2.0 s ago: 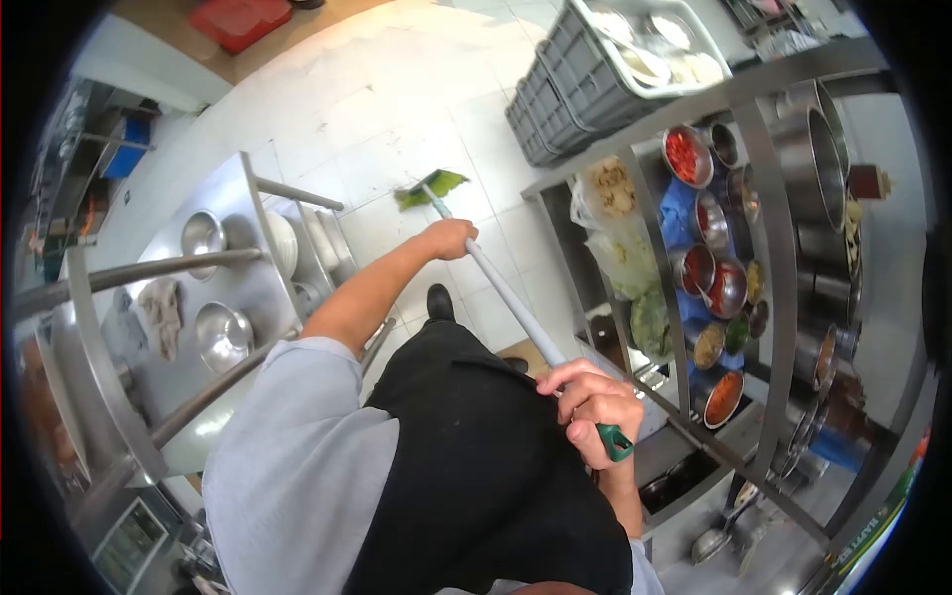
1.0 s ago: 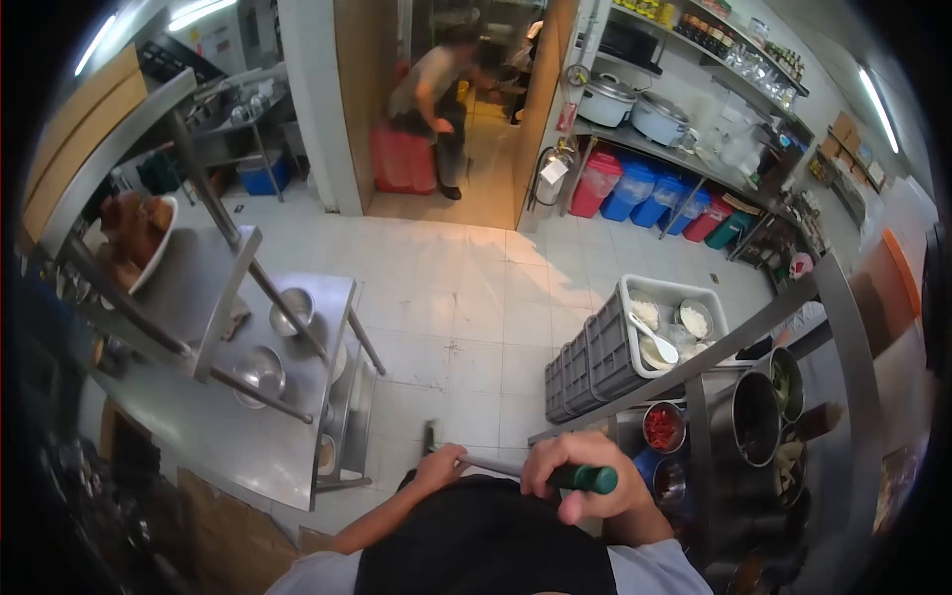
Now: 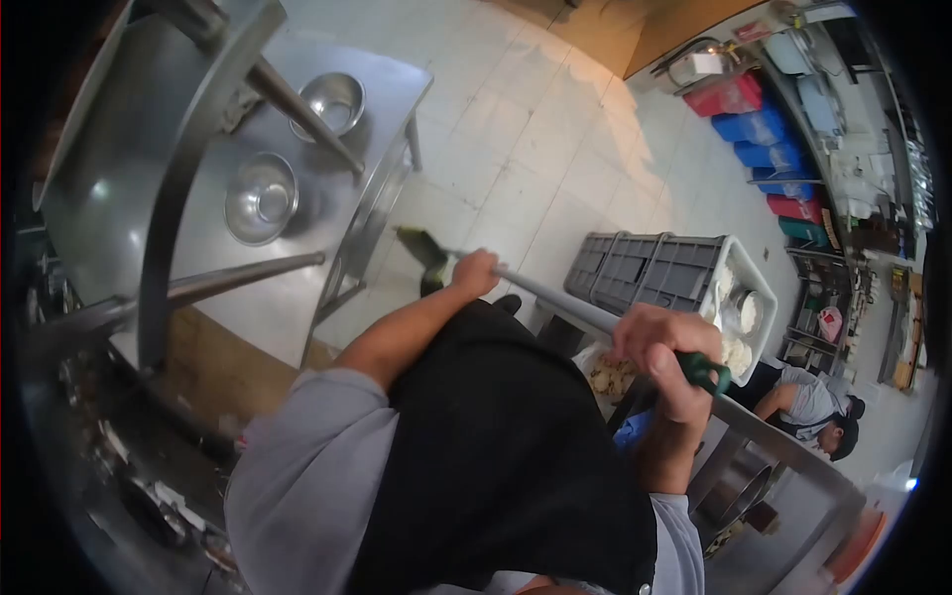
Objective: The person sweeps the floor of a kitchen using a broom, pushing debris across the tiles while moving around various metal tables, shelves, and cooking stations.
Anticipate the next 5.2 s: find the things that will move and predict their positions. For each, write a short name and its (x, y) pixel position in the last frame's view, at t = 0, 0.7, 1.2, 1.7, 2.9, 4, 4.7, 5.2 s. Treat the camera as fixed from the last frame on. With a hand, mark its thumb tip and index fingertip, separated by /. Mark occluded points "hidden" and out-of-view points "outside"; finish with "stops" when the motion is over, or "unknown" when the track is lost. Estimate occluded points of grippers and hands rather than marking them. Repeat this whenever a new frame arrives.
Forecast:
green broom with gray handle: (506, 275) (503, 280) (587, 219) (576, 176) (610, 191) (694, 206) (659, 155) (584, 589)
left hand: (501, 269)/(493, 268) (486, 281)/(476, 283) (560, 229)/(550, 226) (556, 192)/(545, 197) (562, 213)/(560, 210) (646, 243)/(649, 238) (609, 194)/(598, 185) (516, 396)/(517, 388)
right hand: (645, 358)/(648, 370) (717, 275)/(699, 304) (798, 283)/(782, 296) (720, 245)/(735, 250) (779, 308)/(745, 321) (824, 244)/(800, 268) (834, 285)/(795, 291) outside

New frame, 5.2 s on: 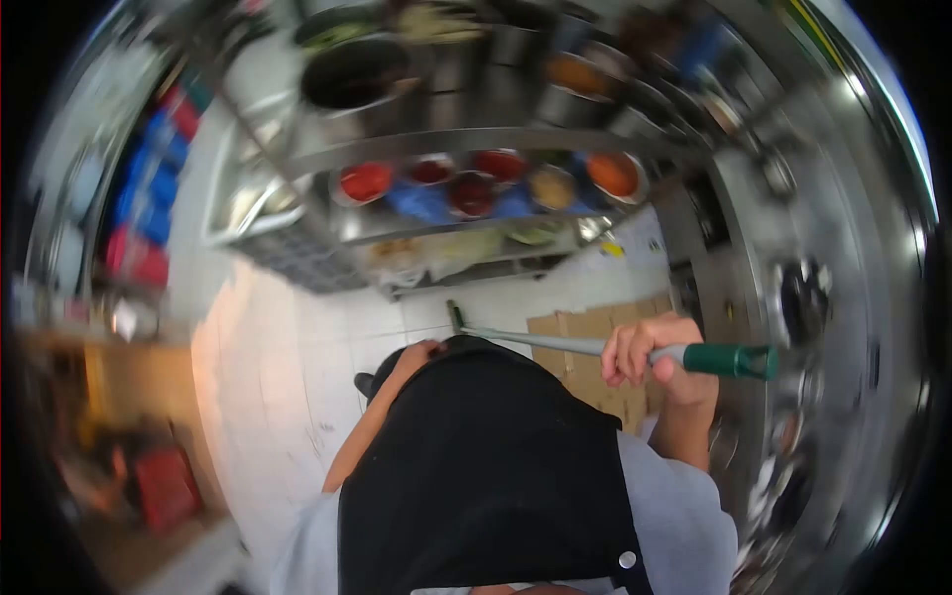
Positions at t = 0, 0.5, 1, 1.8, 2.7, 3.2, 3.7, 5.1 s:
green broom with gray handle: (535, 341) (752, 346) (765, 372) (773, 247) (753, 153) (740, 125) (683, 71) (634, 36)
left hand: (443, 357)/(439, 353) (503, 314)/(493, 312) (684, 332)/(680, 325) (737, 277)/(737, 275) (728, 178)/(730, 177) (719, 150)/(720, 150) (668, 95)/(667, 92) (616, 63)/(612, 61)
right hand: (666, 375)/(640, 376) (783, 379)/(759, 394) (794, 402)/(776, 409) (844, 242)/(834, 253) (795, 138)/(795, 148) (790, 114)/(788, 126) (732, 63)/(732, 72) (676, 15)/(677, 19)

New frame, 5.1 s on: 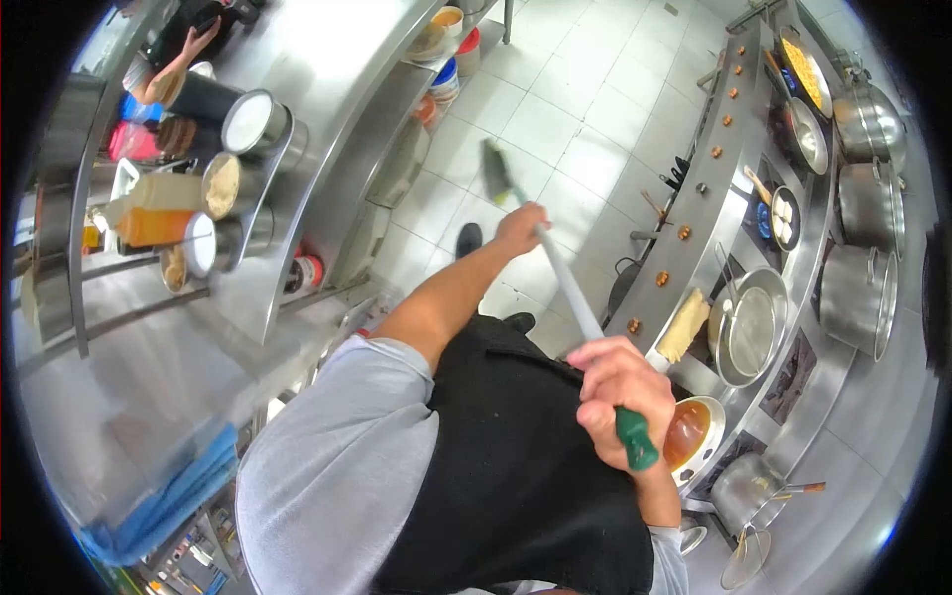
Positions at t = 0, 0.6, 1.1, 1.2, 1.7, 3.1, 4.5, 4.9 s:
green broom with gray handle: (546, 242) (481, 138) (532, 77) (546, 119) (570, 99) (672, 131) outside outside
left hand: (544, 233)/(538, 224) (489, 180)/(485, 175) (554, 127)/(545, 125) (554, 171)/(550, 167) (568, 134)/(560, 131) (625, 182)/(628, 182) (647, 35)/(646, 35) (674, 15)/(671, 15)
right hand: (579, 405)/(602, 400) (645, 59)/(631, 107) (696, 8)/(698, 72) (787, 42)/(772, 104) (622, 145)/(650, 159) (850, 154)/(818, 190) outside unknown

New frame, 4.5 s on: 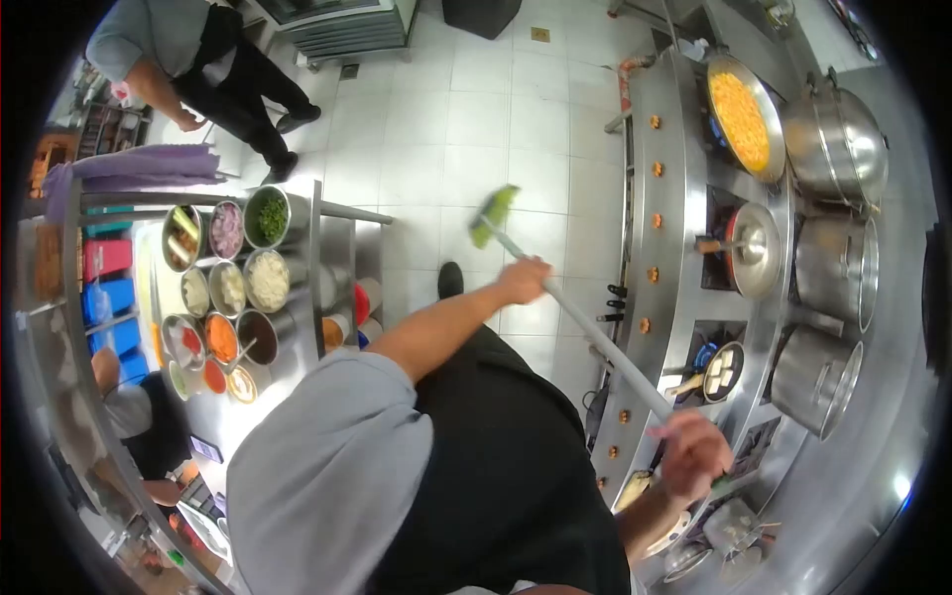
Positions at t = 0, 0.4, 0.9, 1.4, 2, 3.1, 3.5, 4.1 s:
green broom with gray handle: (553, 292) (564, 236) (592, 145) (673, 50) outside outside outside outside
left hand: (533, 280)/(532, 272) (559, 247)/(555, 238) (559, 177)/(553, 166) (644, 103)/(646, 96) (592, 35)/(579, 35) outside outside outside
right hand: (706, 469)/(673, 450) (795, 430)/(752, 421) (768, 169)/(756, 197) (806, 43)/(808, 78) unknown

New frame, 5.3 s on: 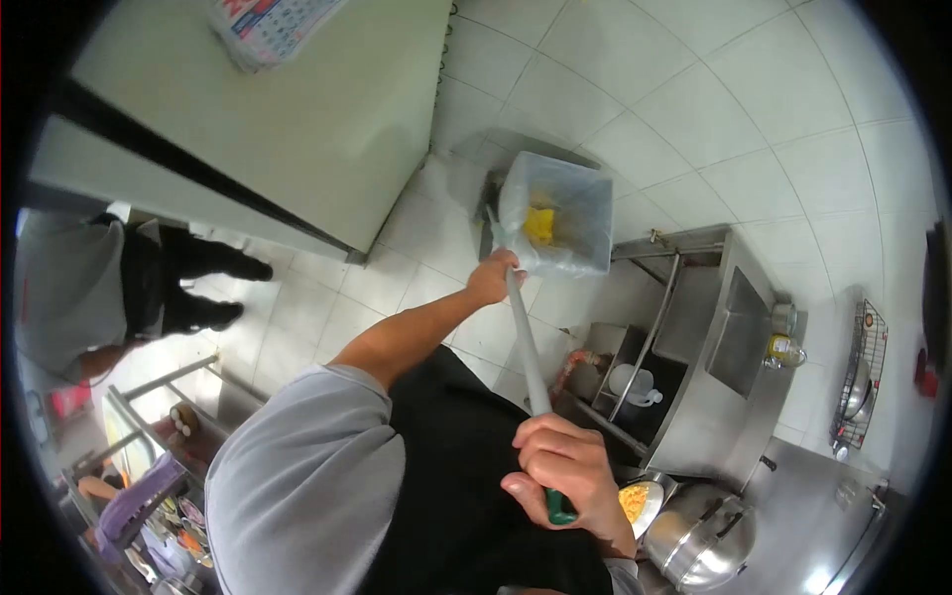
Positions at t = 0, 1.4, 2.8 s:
green broom with gray handle: (513, 289) (461, 254) (398, 433)
black trash bin with plastic liner: (547, 214) (611, 271) (611, 271)
left hand: (523, 277)/(514, 267) (474, 259)/(464, 258) (427, 388)/(418, 387)
right hand: (503, 478)/(540, 477) (497, 428)/(540, 386) outside/(475, 569)

